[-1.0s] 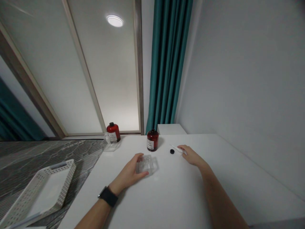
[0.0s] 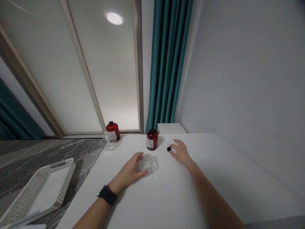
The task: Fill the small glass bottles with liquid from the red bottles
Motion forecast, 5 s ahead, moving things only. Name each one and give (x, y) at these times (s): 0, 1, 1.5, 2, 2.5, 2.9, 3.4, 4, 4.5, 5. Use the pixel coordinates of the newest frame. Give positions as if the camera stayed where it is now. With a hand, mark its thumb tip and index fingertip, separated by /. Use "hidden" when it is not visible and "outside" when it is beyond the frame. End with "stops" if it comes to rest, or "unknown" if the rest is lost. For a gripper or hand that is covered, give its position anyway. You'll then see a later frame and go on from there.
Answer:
red bottle with white label: (152, 140) (152, 140) (152, 140) (152, 140) (151, 140) (151, 143) (159, 156) stops
small clear glass bottle: (147, 164) (147, 164) (147, 164) (147, 164) (147, 164) (147, 164) (147, 164) (147, 164) (147, 164) (141, 161)
right hand: (171, 151)/(169, 148) (178, 156)/(173, 149) (177, 153)/(173, 148) (159, 153)/(156, 146) (149, 132)/(154, 127) (150, 134)/(150, 132) (158, 148)/(156, 143) (158, 154)/(163, 142) (161, 154)/(160, 144) (157, 158)/(161, 144)

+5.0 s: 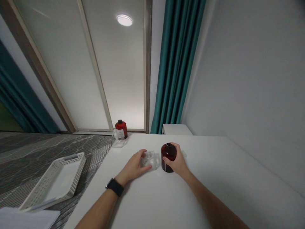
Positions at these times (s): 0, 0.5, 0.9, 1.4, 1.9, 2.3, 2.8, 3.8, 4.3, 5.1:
red bottle with white label: (169, 157) (167, 160) (166, 161) (164, 162) (166, 160) (164, 159) stops
right hand: (165, 157)/(169, 144) (163, 160)/(168, 145) (162, 161)/(168, 146) (161, 161)/(165, 147) (160, 164)/(164, 146) (159, 165)/(162, 146) (160, 167)/(161, 147) (163, 167)/(161, 148) stops

